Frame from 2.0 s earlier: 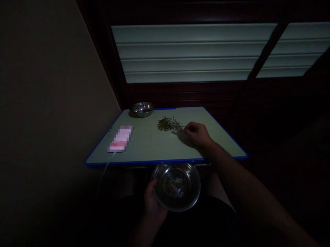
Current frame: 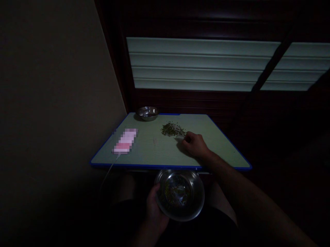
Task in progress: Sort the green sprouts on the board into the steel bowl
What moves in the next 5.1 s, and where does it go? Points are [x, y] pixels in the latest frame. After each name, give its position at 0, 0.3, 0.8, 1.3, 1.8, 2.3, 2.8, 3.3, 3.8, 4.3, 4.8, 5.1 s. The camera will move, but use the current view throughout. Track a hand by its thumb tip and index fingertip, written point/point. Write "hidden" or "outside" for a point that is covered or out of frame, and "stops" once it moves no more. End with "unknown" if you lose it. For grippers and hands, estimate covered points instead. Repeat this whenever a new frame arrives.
clear plastic scraper: [180, 139] [179, 138] [174, 139] [164, 140] [183, 134] [183, 134] [180, 135] [184, 134] [184, 134] [184, 133] [184, 135] [182, 136]
right hand: [184, 141]/[185, 143] [184, 140]/[186, 142] [178, 142]/[179, 142] [167, 144]/[169, 144] [184, 131]/[187, 134] [187, 134]/[188, 135] [185, 134]/[187, 136] [187, 133]/[187, 134] [186, 133]/[186, 135] [188, 133]/[188, 135] [188, 134]/[190, 136] [186, 135]/[188, 137]

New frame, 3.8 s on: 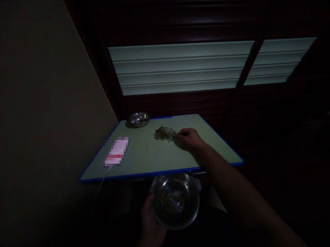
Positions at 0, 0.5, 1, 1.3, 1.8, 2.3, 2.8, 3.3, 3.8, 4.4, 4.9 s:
clear plastic scraper: [176, 137] [175, 136] [175, 138] [174, 139] [176, 138] [174, 138] [175, 137] [174, 138] [174, 137] [168, 141] [168, 143]
right hand: [177, 136]/[178, 138] [179, 136]/[180, 138] [179, 137]/[181, 138] [177, 138]/[180, 140] [180, 137]/[181, 138] [177, 137]/[180, 140] [179, 136]/[181, 139] [177, 137]/[179, 139] [176, 137]/[177, 139] [174, 139]/[175, 141] [173, 141]/[173, 142]

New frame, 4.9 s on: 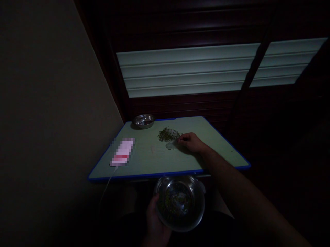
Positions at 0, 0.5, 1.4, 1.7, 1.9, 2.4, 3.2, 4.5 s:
clear plastic scraper: [172, 145] [172, 147] [173, 162] [174, 167] [174, 167] [183, 134] [188, 139] [186, 139]
right hand: [178, 142]/[177, 144] [176, 145]/[174, 141] [176, 162]/[177, 157] [178, 167]/[177, 162] [178, 168]/[176, 162] [185, 133]/[188, 134] [192, 137]/[192, 138] [190, 140]/[191, 141]

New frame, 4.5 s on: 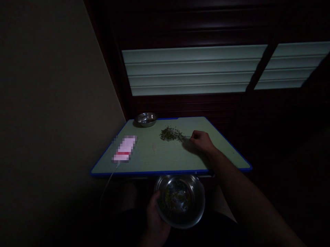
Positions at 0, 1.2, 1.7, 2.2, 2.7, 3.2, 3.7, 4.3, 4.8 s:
clear plastic scraper: [188, 139] [183, 141] [176, 141] [164, 143] [158, 144] [165, 143] [160, 146] [183, 139] [188, 135]
right hand: [192, 140]/[192, 141] [187, 140]/[187, 142] [182, 142]/[182, 143] [169, 145]/[169, 146] [163, 145]/[163, 146] [169, 145]/[170, 146] [161, 148]/[162, 148] [184, 137]/[186, 139] [192, 136]/[190, 137]

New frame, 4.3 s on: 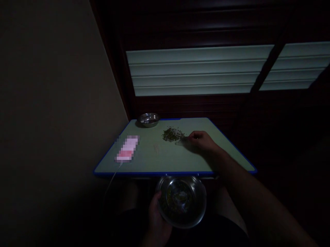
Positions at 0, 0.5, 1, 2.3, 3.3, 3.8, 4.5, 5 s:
clear plastic scraper: [185, 140] [191, 136] [191, 136] [188, 140] [187, 138] [188, 139] [186, 141] [184, 141]
right hand: [187, 138]/[189, 140] [194, 137]/[193, 138] [196, 137]/[194, 138] [192, 140]/[191, 141] [192, 138]/[190, 139] [193, 139]/[192, 140] [189, 142]/[189, 143] [188, 141]/[187, 143]

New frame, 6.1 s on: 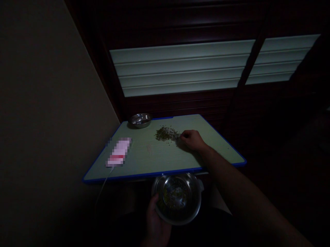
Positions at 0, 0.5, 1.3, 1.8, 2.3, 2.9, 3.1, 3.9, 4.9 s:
clear plastic scraper: [177, 138] [175, 138] [176, 138] [172, 139] [170, 140] [169, 142] [169, 143] [175, 138] [170, 146]
right hand: [182, 138]/[180, 139] [180, 138]/[178, 140] [179, 139]/[178, 141] [176, 139]/[175, 139] [174, 140]/[173, 140] [174, 141]/[172, 141] [174, 142]/[172, 142] [178, 138]/[178, 139] [176, 146]/[173, 142]

